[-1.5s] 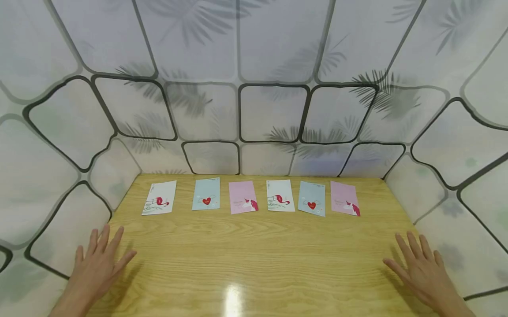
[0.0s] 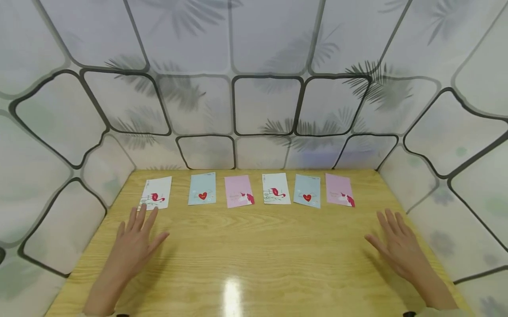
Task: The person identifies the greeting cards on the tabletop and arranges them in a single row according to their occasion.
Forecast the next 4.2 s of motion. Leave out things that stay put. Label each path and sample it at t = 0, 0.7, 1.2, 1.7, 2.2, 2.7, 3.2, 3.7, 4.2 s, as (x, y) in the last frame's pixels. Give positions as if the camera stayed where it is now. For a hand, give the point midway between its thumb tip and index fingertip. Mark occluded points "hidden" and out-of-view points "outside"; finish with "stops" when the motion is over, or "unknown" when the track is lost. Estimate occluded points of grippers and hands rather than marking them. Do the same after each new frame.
left hand: (163, 220) (190, 205) (209, 198) (225, 193) (242, 186) (252, 180) (259, 177) (262, 178) (265, 182)
right hand: (372, 223) (347, 212) (323, 205) (309, 200) (298, 192) (292, 184) (289, 180) (284, 177) (280, 180)

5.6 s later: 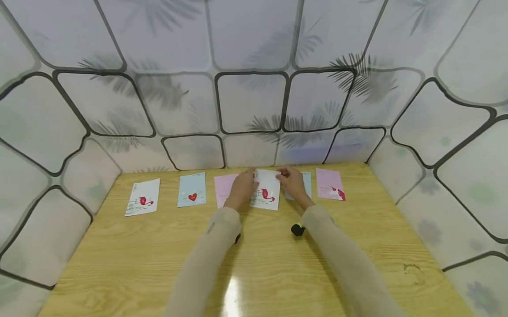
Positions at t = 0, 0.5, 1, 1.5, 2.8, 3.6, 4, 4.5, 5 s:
white flamingo greeting card: (266, 189) (268, 194) (273, 202) (286, 209) (332, 227) (341, 241) (345, 246) (346, 247) (347, 250)
left hand: (257, 175) (256, 174) (259, 181) (270, 187) (315, 204) (323, 217) (325, 223) stops
right hand: (276, 172) (278, 173) (283, 179) (295, 184) (340, 200) (346, 213) (346, 219) (347, 223) (350, 227)

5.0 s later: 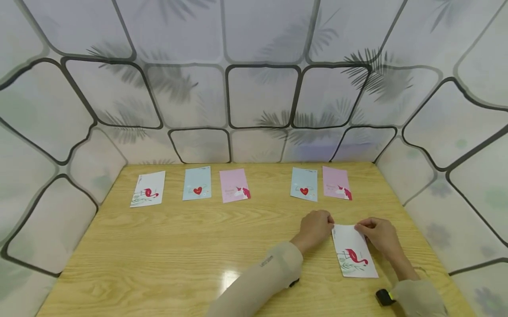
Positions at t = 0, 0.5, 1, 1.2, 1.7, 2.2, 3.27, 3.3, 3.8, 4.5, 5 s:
left hand: (332, 225) (331, 225) (332, 228) (331, 228) (331, 228) (324, 221) (265, 214) (262, 214) (219, 213) (163, 208) (139, 198)
right hand: (356, 227) (357, 227) (356, 228) (356, 228) (356, 227) (360, 221) (353, 211) (352, 210) (340, 205) (315, 200) (279, 196)

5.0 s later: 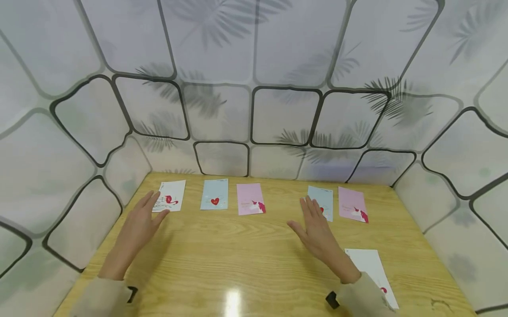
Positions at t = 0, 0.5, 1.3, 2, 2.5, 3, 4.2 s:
left hand: (164, 202) (153, 194) (152, 186) (156, 187) (159, 202) unknown
right hand: (295, 210) (256, 203) (205, 188) (184, 191) (172, 209) (173, 207) (187, 192)

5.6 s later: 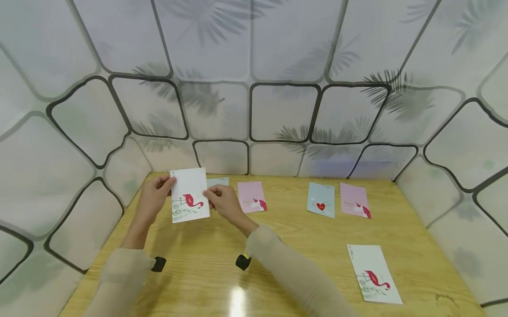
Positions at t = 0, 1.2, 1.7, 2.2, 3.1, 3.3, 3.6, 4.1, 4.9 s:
white flamingo greeting card: (190, 195) (211, 206) (230, 210) (252, 212) (285, 223) (293, 225) (301, 229) (315, 237) (326, 253)
left hand: (176, 177) (197, 185) (214, 187) (237, 188) (271, 198) (279, 200) (288, 204) (300, 212) (310, 228)
right hand: (204, 195) (223, 183) (240, 184) (263, 186) (296, 198) (303, 201) (311, 204) (323, 212) (333, 228)

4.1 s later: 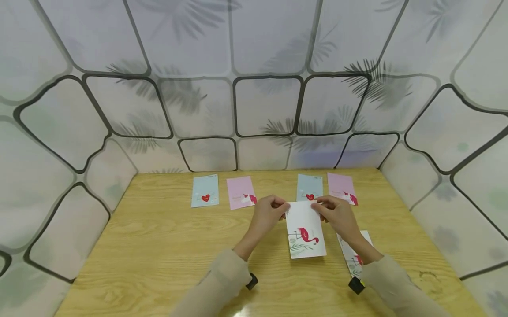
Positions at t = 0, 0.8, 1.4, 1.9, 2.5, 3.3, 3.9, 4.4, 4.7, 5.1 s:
white flamingo greeting card: (305, 229) (316, 244) (319, 251) stops
left hand: (289, 206) (300, 221) (301, 228) (300, 232) (299, 231) (299, 230) (296, 213) (317, 186) (325, 185) (329, 190)
right hand: (312, 204) (322, 219) (324, 227) (324, 231) (324, 232) (325, 232) (331, 221) (348, 193) (352, 189) (350, 183)

